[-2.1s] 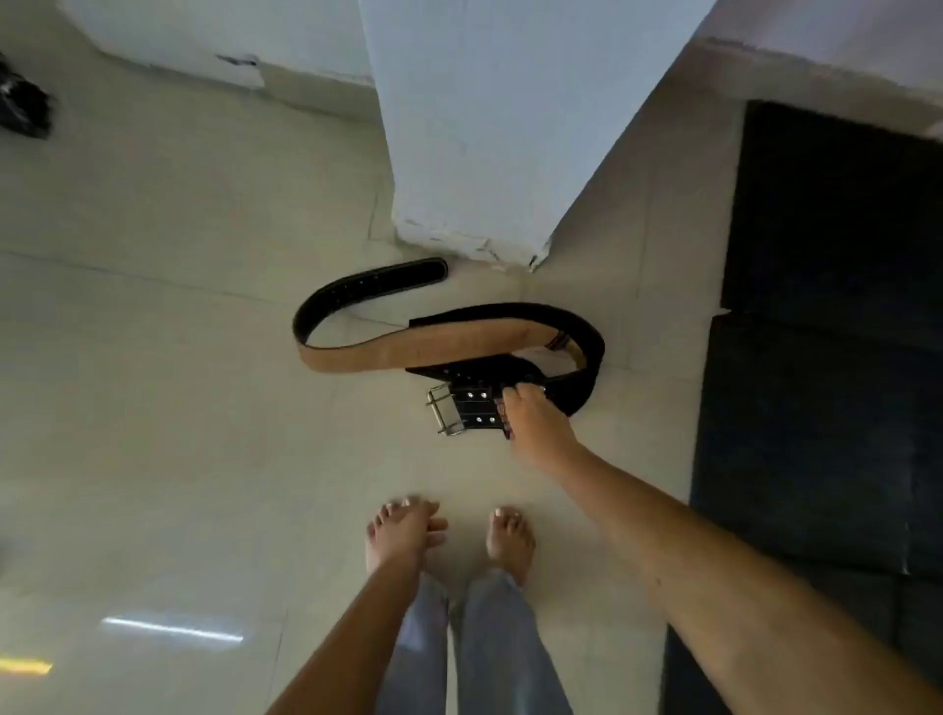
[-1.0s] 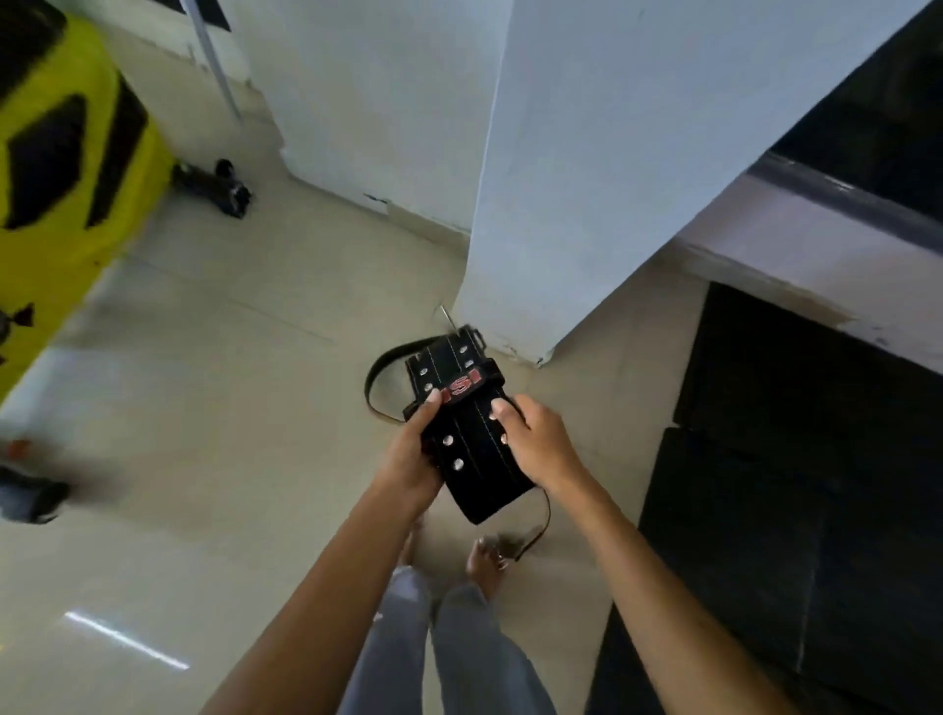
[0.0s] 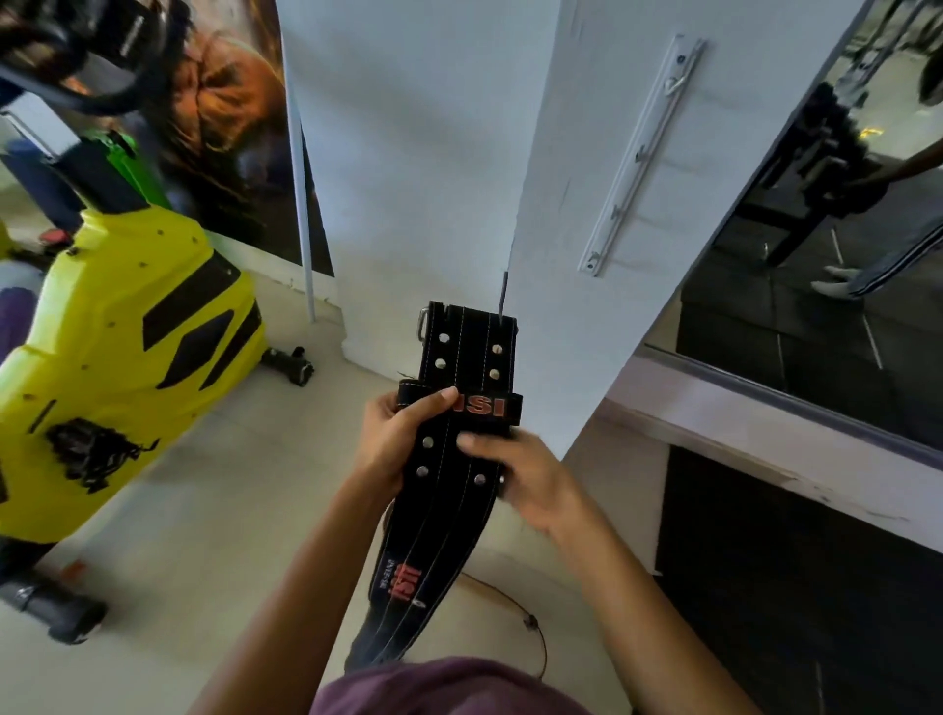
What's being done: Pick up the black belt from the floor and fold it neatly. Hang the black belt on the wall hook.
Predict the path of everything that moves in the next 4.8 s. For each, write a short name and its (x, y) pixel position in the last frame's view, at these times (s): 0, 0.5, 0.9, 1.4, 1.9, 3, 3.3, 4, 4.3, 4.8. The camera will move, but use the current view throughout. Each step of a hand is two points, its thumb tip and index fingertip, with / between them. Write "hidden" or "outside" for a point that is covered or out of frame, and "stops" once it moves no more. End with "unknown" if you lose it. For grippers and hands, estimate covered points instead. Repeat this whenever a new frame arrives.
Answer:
wide black USI weightlifting belt: (442, 494) (460, 483) (453, 476) (464, 517) (494, 502) (485, 521) (474, 527) (541, 371) (669, 114) outside
left hand: (453, 397)/(449, 402) (466, 416)/(462, 421) (453, 395)/(449, 402) (470, 362)/(475, 371) (496, 513)/(496, 492) (479, 385)/(493, 398) (482, 380)/(508, 400) (597, 169)/(604, 210) outside outside
right hand: (456, 448)/(450, 433) (510, 361)/(505, 364) (444, 514)/(444, 487) (489, 440)/(490, 427) (522, 430)/(523, 420) (509, 435)/(510, 417) (549, 380)/(515, 387) (697, 192)/(655, 211) outside unknown

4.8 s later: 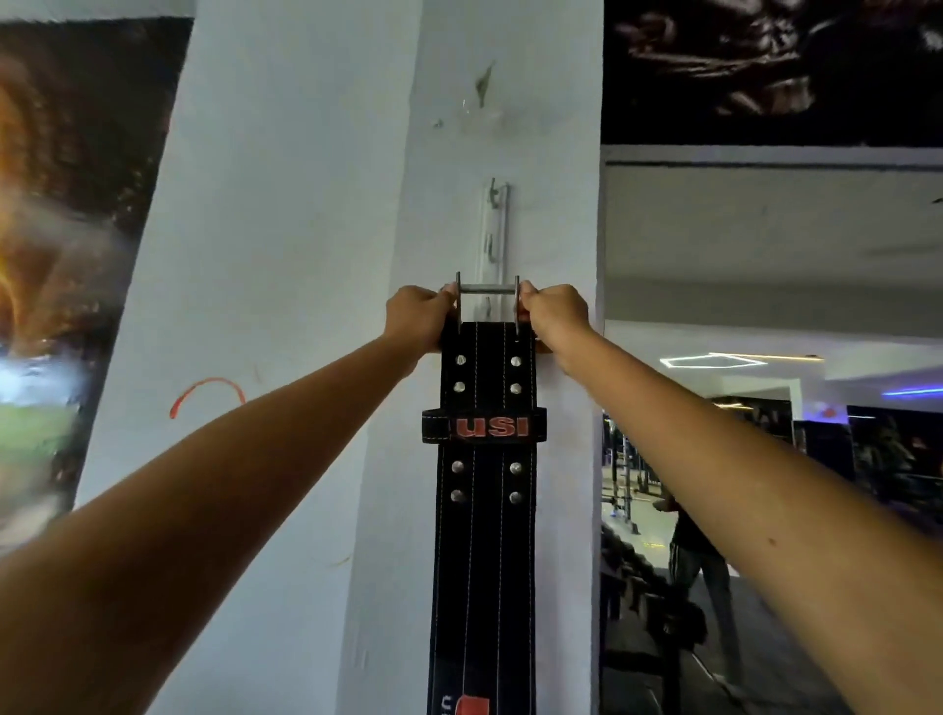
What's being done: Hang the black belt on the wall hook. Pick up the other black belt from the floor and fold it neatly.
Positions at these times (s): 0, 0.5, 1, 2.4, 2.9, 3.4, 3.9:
wide black USI weightlifting belt: (485, 531) (471, 580) outside stops
left hand: (454, 283)/(455, 318) (454, 305)/(449, 336) (412, 577)/(414, 538) unknown
right hand: (522, 278)/(517, 313) (533, 310)/(524, 355) (455, 571)/(472, 521) unknown

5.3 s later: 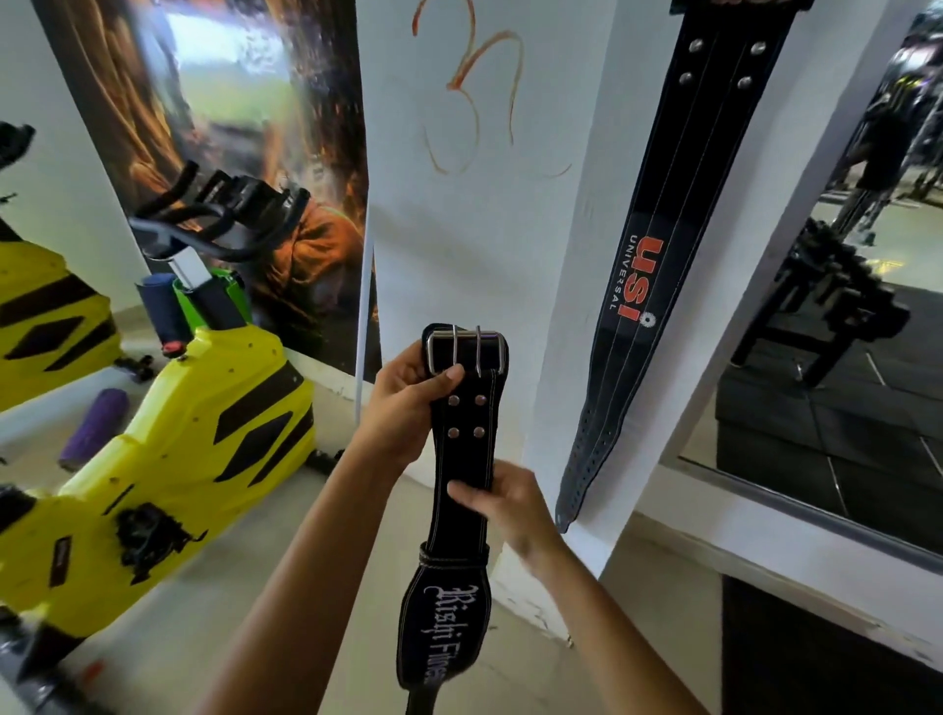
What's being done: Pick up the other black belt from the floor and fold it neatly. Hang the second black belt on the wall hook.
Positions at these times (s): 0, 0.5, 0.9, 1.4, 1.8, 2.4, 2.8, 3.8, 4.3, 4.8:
black Rishi Fitness belt with tan lining: (454, 545) (445, 517) (455, 546) (466, 548) (473, 542) (478, 555) (489, 584) (575, 424) (701, 216) (750, 11)
left hand: (462, 372)/(465, 349) (446, 373)/(449, 344) (461, 388)/(466, 367) (476, 494)/(480, 480) (472, 452)/(481, 444) (478, 419)/(453, 368) (493, 424)/(483, 382) (573, 255)/(586, 266) outside/(709, 42) outside
right hand: (451, 489)/(450, 472) (432, 509)/(439, 489) (473, 417)/(477, 403) (469, 379)/(478, 365) (481, 389)/(490, 374) (492, 422)/(525, 376) (507, 437)/(524, 400) (600, 306)/(623, 254) (745, 63)/outside outside

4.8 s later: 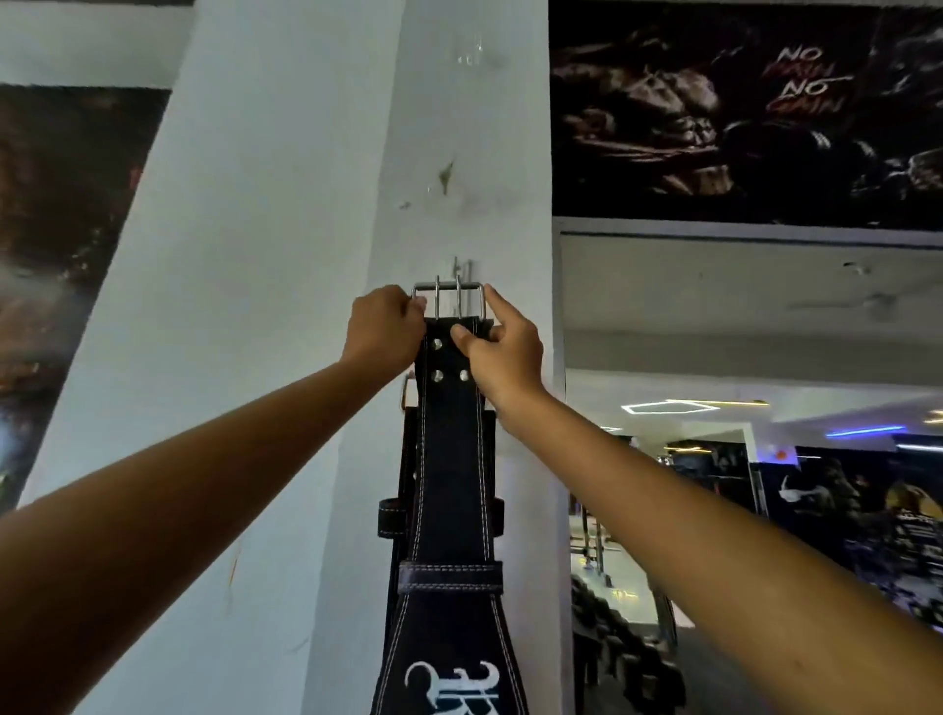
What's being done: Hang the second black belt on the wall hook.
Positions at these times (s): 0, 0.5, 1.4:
black Rishi Fitness belt with tan lining: (452, 538) (444, 518) (461, 616)
left hand: (417, 291)/(412, 321) (426, 308)/(420, 335) (431, 389)/(423, 366)
right hand: (456, 325)/(488, 282) (456, 331)/(482, 304) (462, 405)/(470, 379)

